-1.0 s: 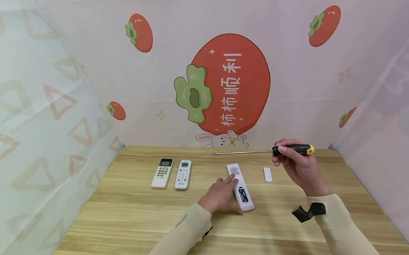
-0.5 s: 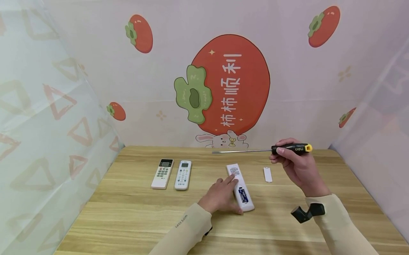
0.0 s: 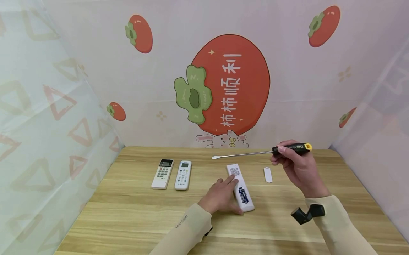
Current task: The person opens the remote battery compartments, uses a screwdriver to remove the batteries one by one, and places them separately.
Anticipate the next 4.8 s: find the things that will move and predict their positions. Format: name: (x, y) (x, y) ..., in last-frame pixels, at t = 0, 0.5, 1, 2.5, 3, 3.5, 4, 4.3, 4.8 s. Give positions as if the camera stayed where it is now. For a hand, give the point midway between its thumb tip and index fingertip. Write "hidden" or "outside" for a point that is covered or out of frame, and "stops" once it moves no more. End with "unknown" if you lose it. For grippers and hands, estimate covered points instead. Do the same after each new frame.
black and yellow screwdriver: (277, 151) (279, 150) (279, 150) (279, 152) (279, 154) (281, 156) (281, 161) (279, 165) (275, 167)
right hand: (276, 150) (280, 148) (279, 148) (278, 148) (275, 148) (277, 149) (277, 154) (273, 160) (268, 165)

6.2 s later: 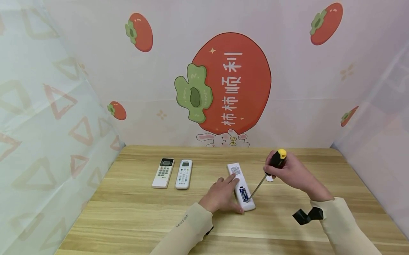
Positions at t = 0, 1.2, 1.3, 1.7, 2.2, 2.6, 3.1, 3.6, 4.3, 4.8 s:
black and yellow screwdriver: (270, 170) (259, 169) (259, 169) (260, 167) (259, 167) (258, 169) (257, 171) (257, 172) (256, 173) (253, 178)
right hand: (263, 169) (251, 171) (252, 171) (253, 168) (253, 167) (252, 172) (250, 173) (250, 173) (249, 175) (248, 180)

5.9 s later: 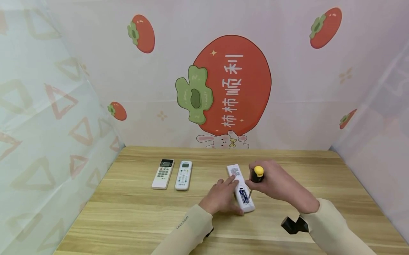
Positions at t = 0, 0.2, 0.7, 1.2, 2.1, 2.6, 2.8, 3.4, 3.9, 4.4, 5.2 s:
black and yellow screwdriver: (254, 181) (256, 183) (262, 184) (270, 183) (281, 179) (282, 182) (281, 180) (278, 176) (275, 174) (272, 169) (271, 166)
right hand: (248, 185) (249, 187) (254, 188) (261, 187) (274, 183) (274, 188) (273, 186) (269, 179) (266, 176) (264, 172) (263, 169)

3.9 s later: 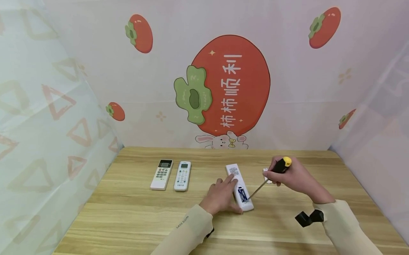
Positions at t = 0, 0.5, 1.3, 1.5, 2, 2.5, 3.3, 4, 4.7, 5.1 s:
black and yellow screwdriver: (274, 174) (271, 170) (270, 167) (270, 167) (269, 175) (266, 179) (265, 176) (267, 173) (266, 172) (270, 168)
right hand: (265, 176) (263, 173) (262, 170) (262, 171) (260, 179) (257, 184) (256, 179) (258, 175) (258, 174) (261, 169)

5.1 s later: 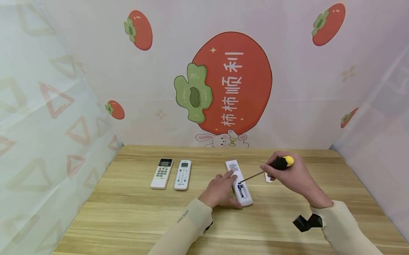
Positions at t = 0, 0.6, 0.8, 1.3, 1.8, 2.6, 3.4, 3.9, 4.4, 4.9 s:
black and yellow screwdriver: (272, 168) (281, 162) (282, 161) (282, 162) (283, 163) (285, 157) (286, 156) (286, 160) (285, 163) (280, 166)
right hand: (262, 169) (272, 162) (274, 162) (276, 165) (276, 165) (278, 158) (282, 154) (280, 159) (277, 161) (272, 164)

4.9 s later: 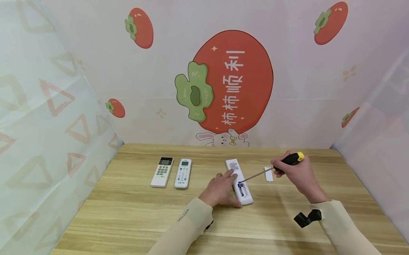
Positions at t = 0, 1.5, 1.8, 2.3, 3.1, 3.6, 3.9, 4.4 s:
black and yellow screwdriver: (281, 165) (266, 163) (258, 167) (252, 164) (242, 153) (240, 152) (240, 152) (243, 153)
right hand: (272, 163) (259, 165) (252, 169) (247, 166) (235, 155) (231, 153) (232, 153) (235, 152)

